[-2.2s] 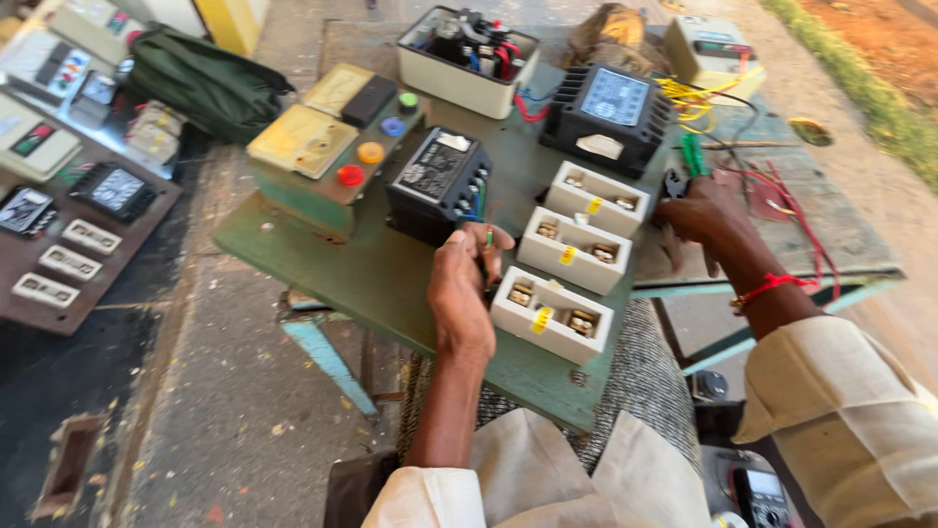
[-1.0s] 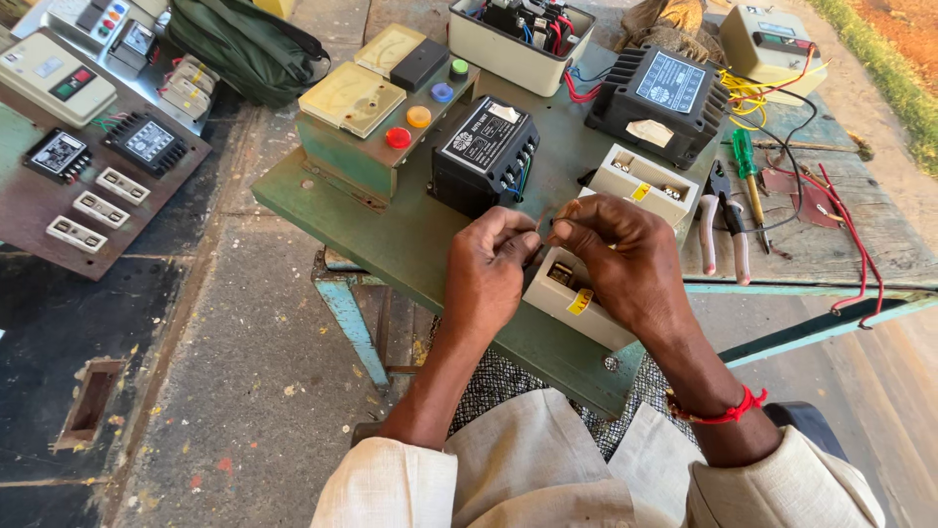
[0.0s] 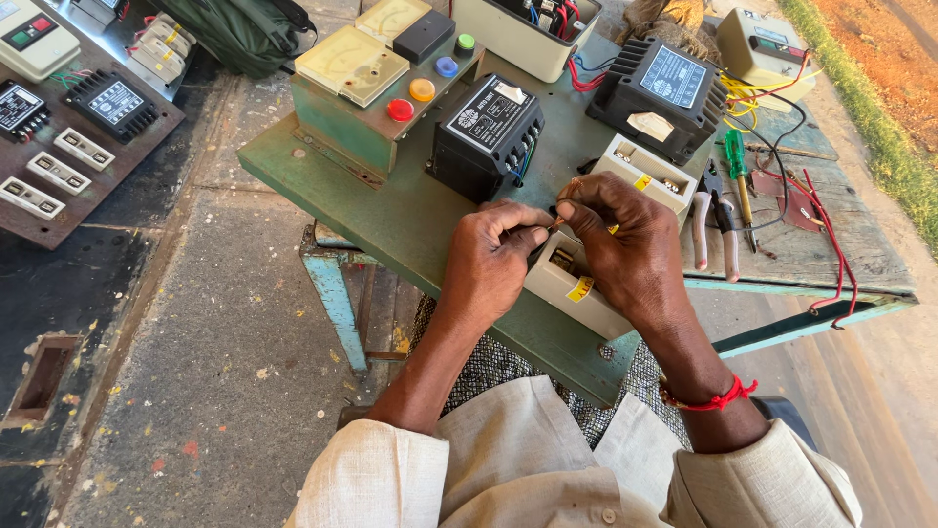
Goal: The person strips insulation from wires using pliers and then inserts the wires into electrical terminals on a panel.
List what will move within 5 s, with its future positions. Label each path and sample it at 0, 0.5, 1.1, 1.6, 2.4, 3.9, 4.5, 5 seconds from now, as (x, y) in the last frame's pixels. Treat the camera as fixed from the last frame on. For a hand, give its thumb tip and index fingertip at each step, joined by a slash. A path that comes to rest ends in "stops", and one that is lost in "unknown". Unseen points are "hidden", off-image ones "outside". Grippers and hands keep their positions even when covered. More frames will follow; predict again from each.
right hand: (562, 209)/(566, 201) (583, 202)/(576, 182) (577, 230)/(548, 210) (575, 203)/(565, 210) (556, 227)/(563, 213) (570, 228)/(553, 206) (586, 218)/(575, 171) (561, 227)/(573, 224)

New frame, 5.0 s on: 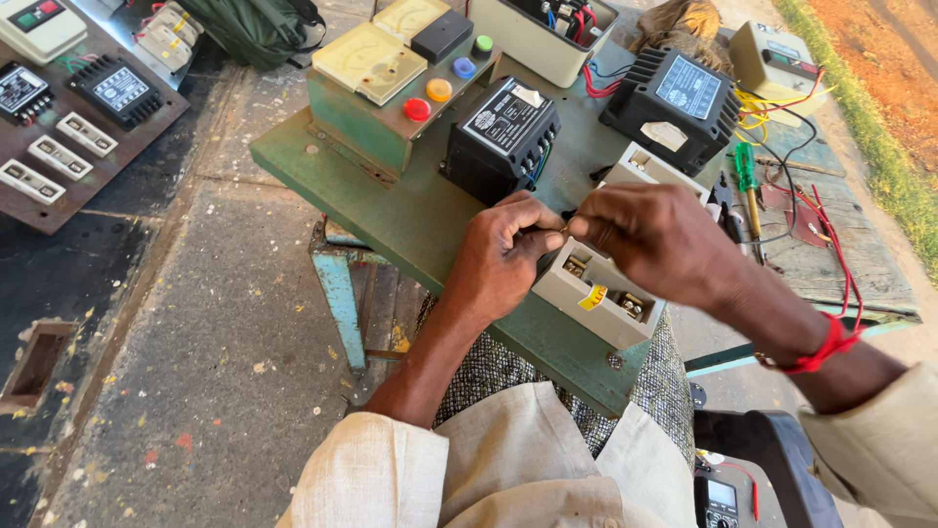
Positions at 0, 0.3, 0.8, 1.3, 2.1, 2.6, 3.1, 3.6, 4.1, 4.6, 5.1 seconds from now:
pliers with pink handles: (725, 210) (725, 210) (725, 210) (725, 210) (725, 210) (725, 210) (725, 210) (725, 210) (725, 210) (725, 210) (743, 217)
green and black wires with bare copper ends: (567, 227) (568, 228) (569, 222) (571, 222) (576, 231) (570, 224) (592, 218) (580, 223) (572, 217) stops
left hand: (557, 240)/(559, 236) (557, 241)/(563, 238) (556, 235)/(565, 234) (559, 237)/(561, 234) (565, 231)/(569, 232) (568, 207)/(567, 212) (589, 213)/(592, 222) (572, 228)/(584, 219) (570, 232)/(580, 222) (567, 228)/(571, 220) (562, 228)/(575, 215)
right hand: (578, 233)/(590, 231) (591, 229)/(588, 241) (601, 229)/(586, 210) (602, 191)/(598, 209) (605, 214)/(587, 235) (620, 189)/(605, 224) (603, 229)/(599, 204) (640, 172)/(634, 182) (588, 217)/(597, 210) (766, 173)/(764, 174) (736, 224)/(741, 254)

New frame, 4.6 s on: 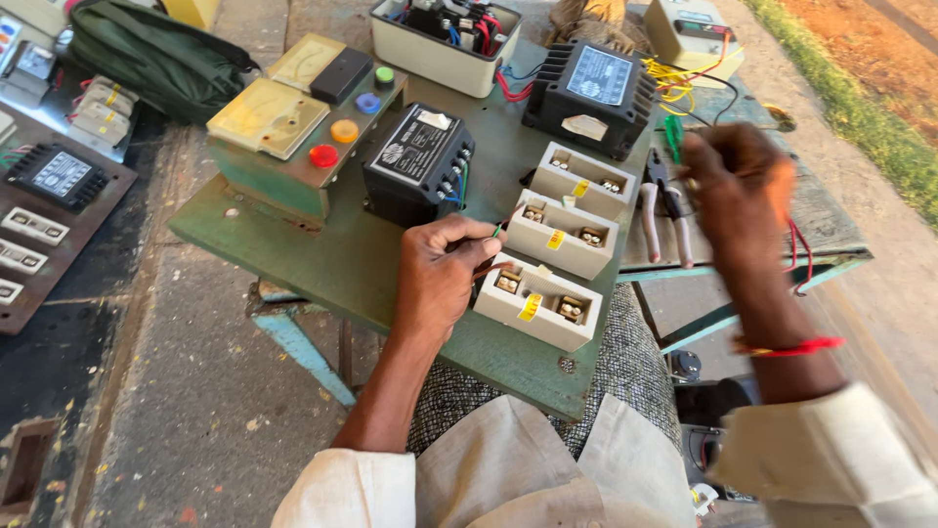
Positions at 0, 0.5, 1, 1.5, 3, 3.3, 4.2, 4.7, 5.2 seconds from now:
pliers with pink handles: (663, 197) (673, 196) (683, 197) (523, 240) (500, 255) (501, 254) (498, 255) (501, 252) (507, 252)
green and black wires with bare copper ends: (497, 233) (496, 227) (481, 228) (470, 235) (474, 236) (473, 237) (472, 234) (478, 226) (483, 227)
left hand: (498, 243)/(500, 235) (493, 244)/(503, 228) (477, 243)/(490, 239) (470, 240)/(482, 240) (470, 244)/(482, 245) (470, 243)/(481, 241) (471, 239)/(477, 248) (481, 243)/(486, 243) (501, 242)/(496, 242)
right hand: (677, 153)/(679, 154) (674, 201)/(687, 228) (686, 260)/(659, 200) (599, 284)/(568, 219) (557, 307)/(524, 248) (553, 307)/(526, 248) (560, 303)/(525, 241) (559, 300)/(550, 244) (526, 290)/(528, 240)

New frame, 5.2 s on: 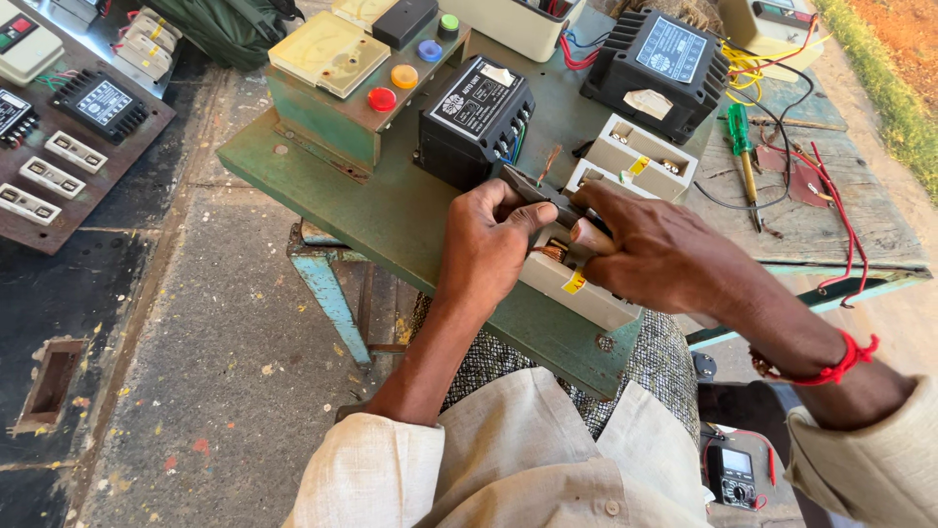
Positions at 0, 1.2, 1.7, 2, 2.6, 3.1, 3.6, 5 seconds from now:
pliers with pink handles: (569, 216) (584, 206) (681, 153) (779, 185) (757, 185) (712, 184) stops
green and black wires with bare copper ends: (536, 191) (541, 225) (516, 185) (519, 178) (526, 199) (537, 203) (534, 206) (545, 215)
left hand: (554, 208)/(548, 208) (572, 198)/(543, 228) (590, 203)/(518, 238) (530, 186)/(530, 216) (522, 213)/(545, 220) (521, 212)/(537, 200) (529, 208)/(534, 199) (539, 220)/(539, 221)
right hand: (575, 260)/(581, 209) (583, 259)/(600, 206) (657, 222)/(667, 175) (734, 188)/(742, 173) (675, 200)/(683, 154) (554, 220)/(554, 212) (545, 208)/(544, 189) (582, 171)/(568, 183)

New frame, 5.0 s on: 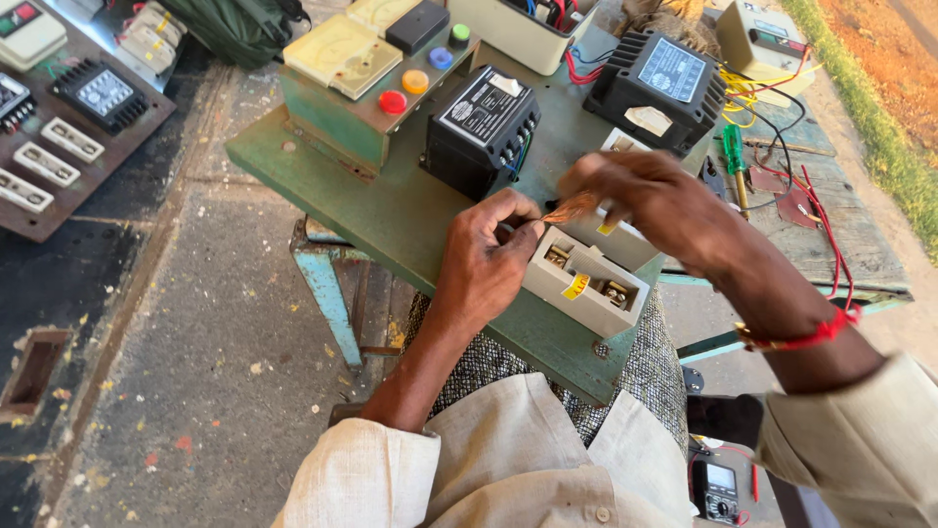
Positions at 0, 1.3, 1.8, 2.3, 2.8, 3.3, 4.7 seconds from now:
right hand: (583, 179)/(569, 190) (581, 216)/(570, 178) (559, 191)/(585, 225) (581, 221)/(573, 193) (602, 161)/(605, 186) (579, 201)/(593, 210) (563, 232)/(562, 217)

